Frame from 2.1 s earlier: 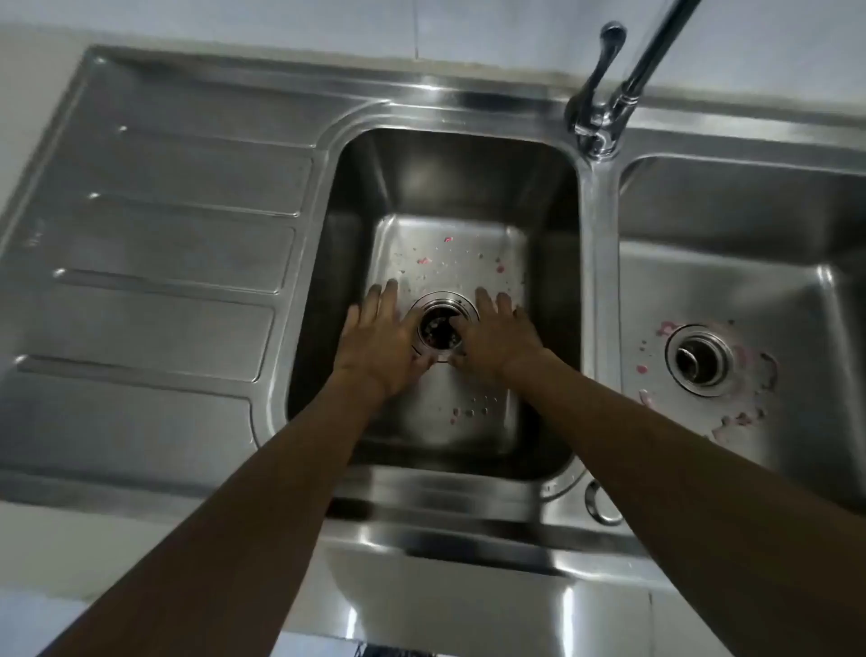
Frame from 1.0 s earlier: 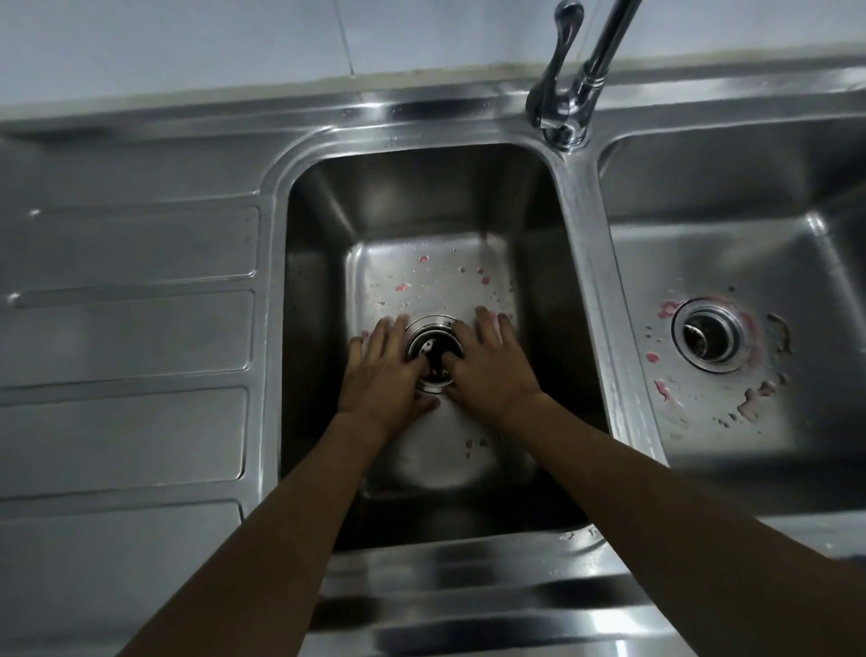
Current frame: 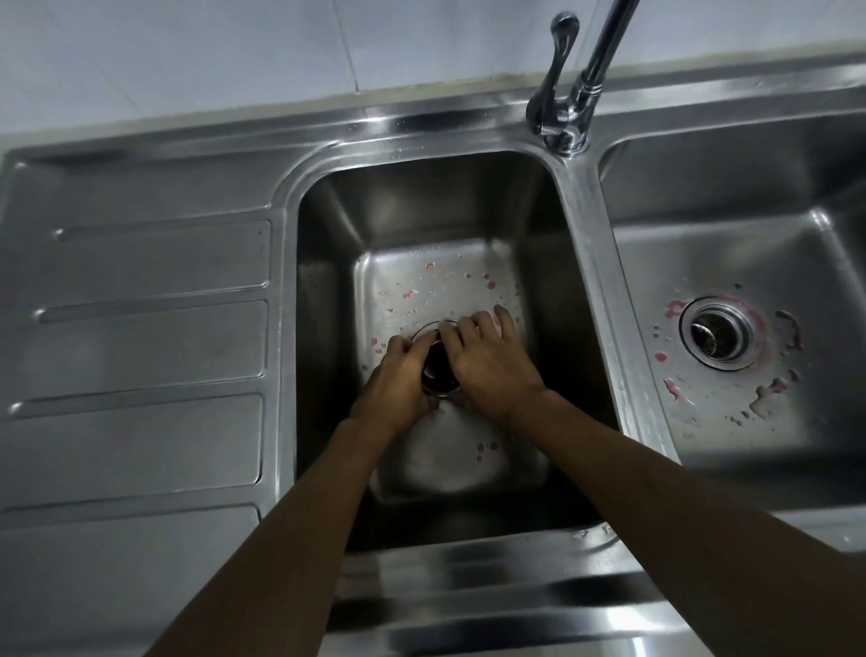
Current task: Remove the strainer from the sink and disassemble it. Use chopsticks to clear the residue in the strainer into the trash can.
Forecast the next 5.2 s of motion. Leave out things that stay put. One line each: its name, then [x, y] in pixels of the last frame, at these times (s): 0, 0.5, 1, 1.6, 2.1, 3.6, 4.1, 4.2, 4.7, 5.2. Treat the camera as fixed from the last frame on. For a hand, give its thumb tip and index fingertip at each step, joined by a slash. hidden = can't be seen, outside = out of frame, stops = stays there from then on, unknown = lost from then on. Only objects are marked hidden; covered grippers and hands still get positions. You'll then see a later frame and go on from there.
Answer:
perforated metal strainer cup: [438, 366] [435, 324] [690, 280] [852, 362] stops
perforated metal strainer cup: [716, 333] [716, 333] [716, 333] [716, 333] [733, 332] [730, 380] [759, 390] stops
left hand: [445, 401]/[437, 328] [446, 362]/[423, 274] [676, 330]/[693, 219] [832, 387]/[830, 331] [760, 368]/[744, 300] [763, 413]/[729, 334] outside outside outside outside
right hand: [451, 387]/[451, 322] [434, 367]/[447, 280] [683, 337]/[703, 230] [853, 389]/[857, 338] [804, 350]/[798, 287] [742, 400]/[729, 329] outside outside outside outside

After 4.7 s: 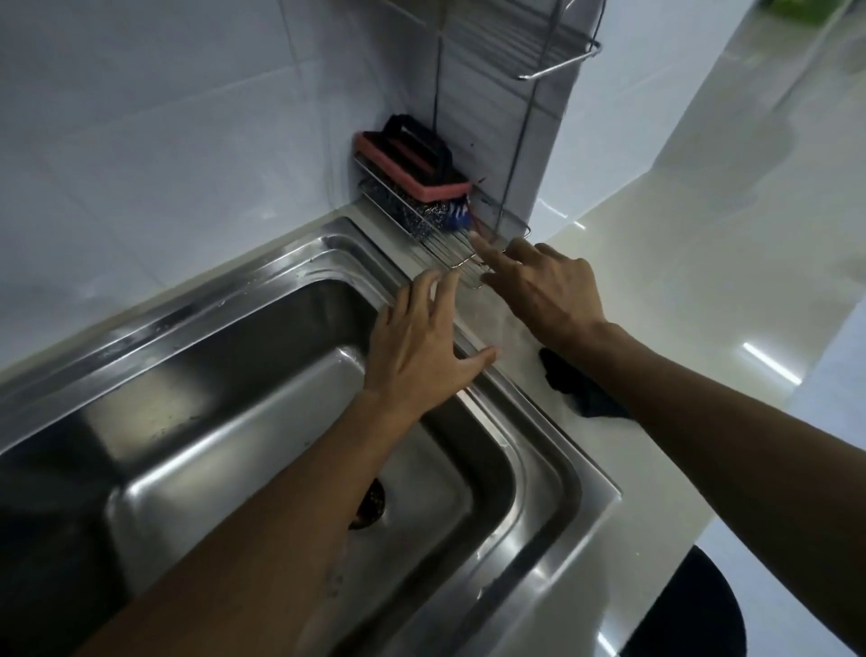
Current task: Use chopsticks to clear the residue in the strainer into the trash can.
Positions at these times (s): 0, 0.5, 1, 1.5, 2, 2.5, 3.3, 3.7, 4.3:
perforated metal strainer cup: [368, 504] [368, 504] [368, 504] [362, 499] [441, 460] outside [717, 626] [712, 622] [699, 616]
red chopstick: [480, 240] [483, 269] [343, 481] [342, 576] outside outside outside outside outside
left hand: [500, 347]/[450, 265] [445, 414]/[391, 338] [366, 529]/[333, 448] [379, 519]/[357, 465] [466, 499]/[430, 405] outside [720, 654]/[723, 593] [714, 651]/[718, 589] [695, 641]/[708, 581]
right hand: [486, 279]/[477, 225] [517, 304]/[497, 267] [414, 462]/[405, 423] [388, 523]/[388, 494] [573, 522]/[549, 486] outside outside outside/[735, 653] outside/[739, 651]

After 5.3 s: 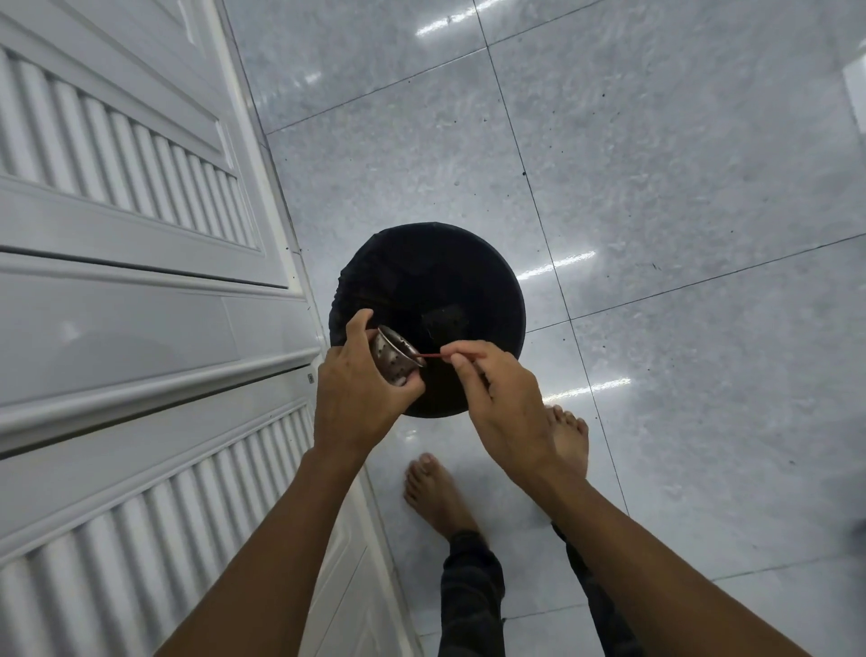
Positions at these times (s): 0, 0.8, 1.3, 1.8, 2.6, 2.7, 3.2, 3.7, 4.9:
red chopstick: [436, 356] [445, 358] [467, 339] [457, 337] [442, 359] [446, 357] [434, 364] [450, 356] [437, 349]
left hand: [422, 375]/[369, 312] [430, 374]/[386, 307] [430, 363]/[384, 305] [418, 379]/[383, 313] [424, 380]/[380, 314] [422, 381]/[377, 317] [429, 382]/[384, 317] [424, 382]/[376, 319] [419, 386]/[375, 322]
right hand: [459, 362]/[450, 349] [460, 357]/[449, 351] [492, 333]/[480, 331] [487, 325]/[476, 325] [453, 354]/[447, 345] [463, 353]/[457, 344] [448, 361]/[438, 355] [474, 349]/[464, 345] [457, 339]/[448, 335]

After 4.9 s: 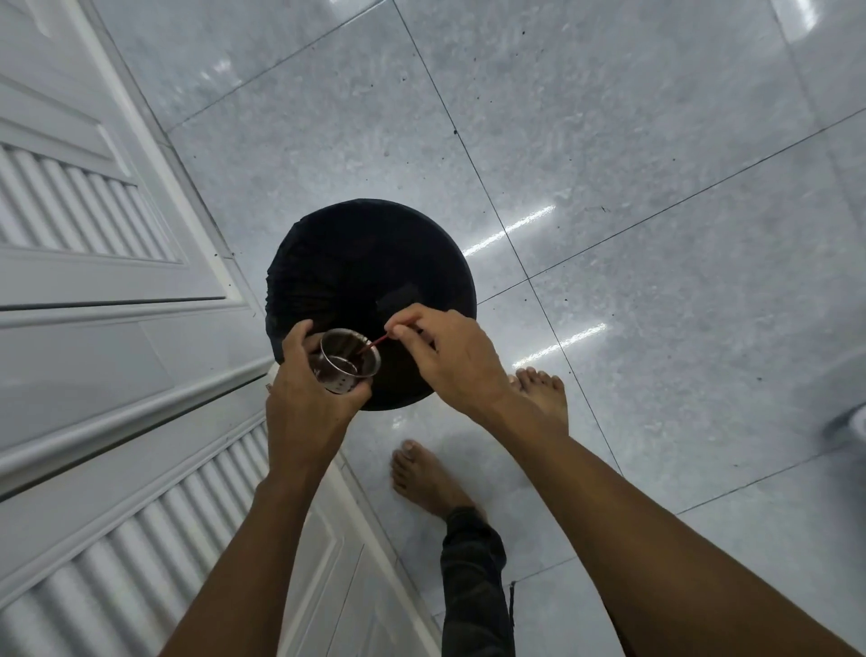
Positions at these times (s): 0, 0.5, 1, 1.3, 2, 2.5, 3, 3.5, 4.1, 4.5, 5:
perforated metal strainer cup: [345, 360] [340, 357] [348, 349] [341, 352] [326, 352] [177, 328] hidden hidden outside outside hidden
red chopstick: [382, 339] [384, 355] [393, 348] [394, 341] [412, 322] [390, 262] hidden hidden hidden hidden hidden
left hand: [373, 381]/[310, 321] [369, 376]/[304, 317] [376, 369]/[312, 312] [371, 368]/[306, 316] [366, 370]/[299, 319] [323, 336]/[191, 273] unknown
right hand: [401, 324]/[392, 321] [400, 344]/[391, 338] [409, 344]/[401, 336] [414, 337]/[406, 330] [432, 319]/[427, 313] [432, 263]/[416, 252] unknown

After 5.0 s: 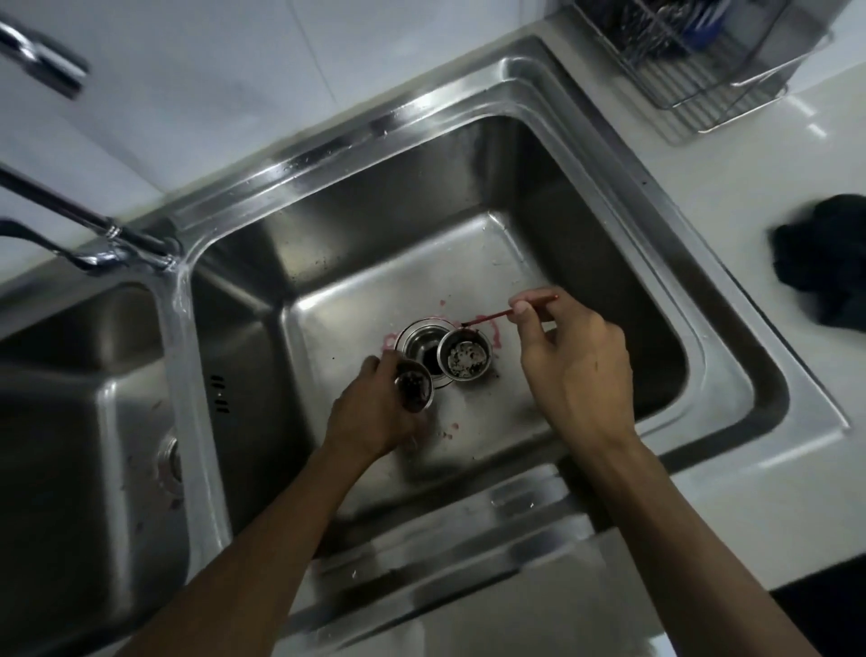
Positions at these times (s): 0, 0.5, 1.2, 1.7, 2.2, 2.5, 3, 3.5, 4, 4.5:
perforated metal strainer cup: [411, 386] [795, 324] outside [806, 583] [800, 571] [794, 569] [794, 568] [793, 577] [773, 565] [768, 570]
red chopstick: [502, 314] outside outside [854, 639] [850, 614] [843, 615] [849, 622] [850, 636] [830, 631] [803, 616]
left hand: [427, 415]/[406, 357] [859, 393]/[854, 253] outside [815, 620]/[834, 572] [811, 607]/[822, 558] [805, 601]/[813, 552] [804, 601]/[814, 552] [810, 611]/[815, 563] [790, 597]/[795, 554] [797, 608]/[777, 569]
right hand: [519, 301]/[515, 304] outside outside outside/[860, 648] [864, 636]/[857, 622] [858, 637]/[850, 623] [861, 643]/[853, 629] outside/[858, 644] [841, 652]/[838, 638] [813, 630]/[809, 617]

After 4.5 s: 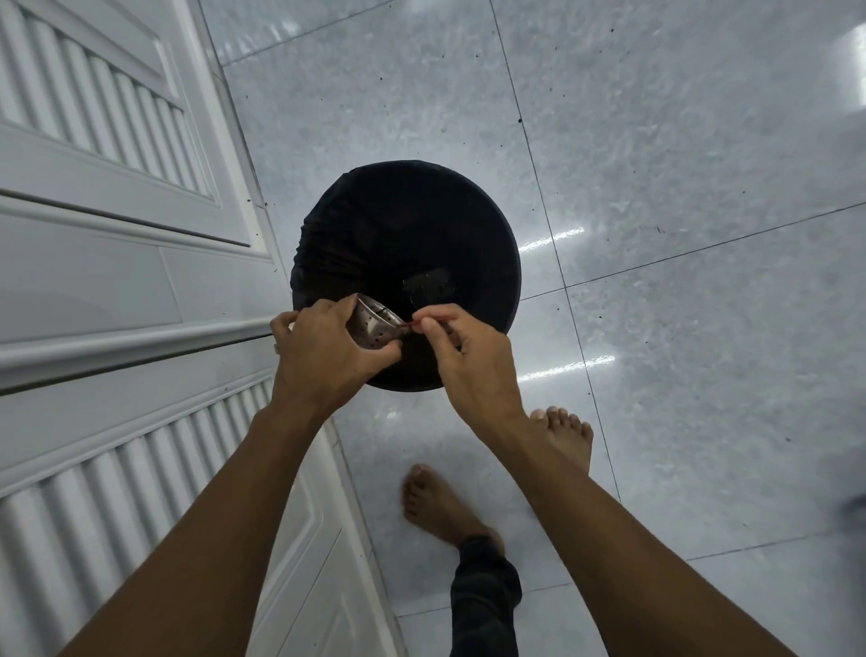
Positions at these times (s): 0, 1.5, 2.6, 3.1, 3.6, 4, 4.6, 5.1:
perforated metal strainer cup: [376, 322] [382, 305] [388, 324] [379, 332] [375, 328] [374, 321] [376, 328] [377, 333]
red chopstick: [413, 324] [421, 321] [426, 338] [420, 334] [424, 314] [437, 301] [420, 324] [453, 311]
left hand: [399, 332]/[368, 317] [404, 331]/[367, 278] [409, 343]/[372, 297] [404, 343]/[364, 303] [399, 342]/[359, 302] [399, 330]/[359, 296] [398, 335]/[359, 300] [403, 339]/[362, 308]
right hand: [428, 320]/[418, 311] [445, 311]/[439, 304] [449, 336]/[443, 324] [442, 333]/[434, 322] [452, 311]/[445, 303] [461, 301]/[456, 293] [441, 319]/[435, 310] [476, 307]/[470, 302]

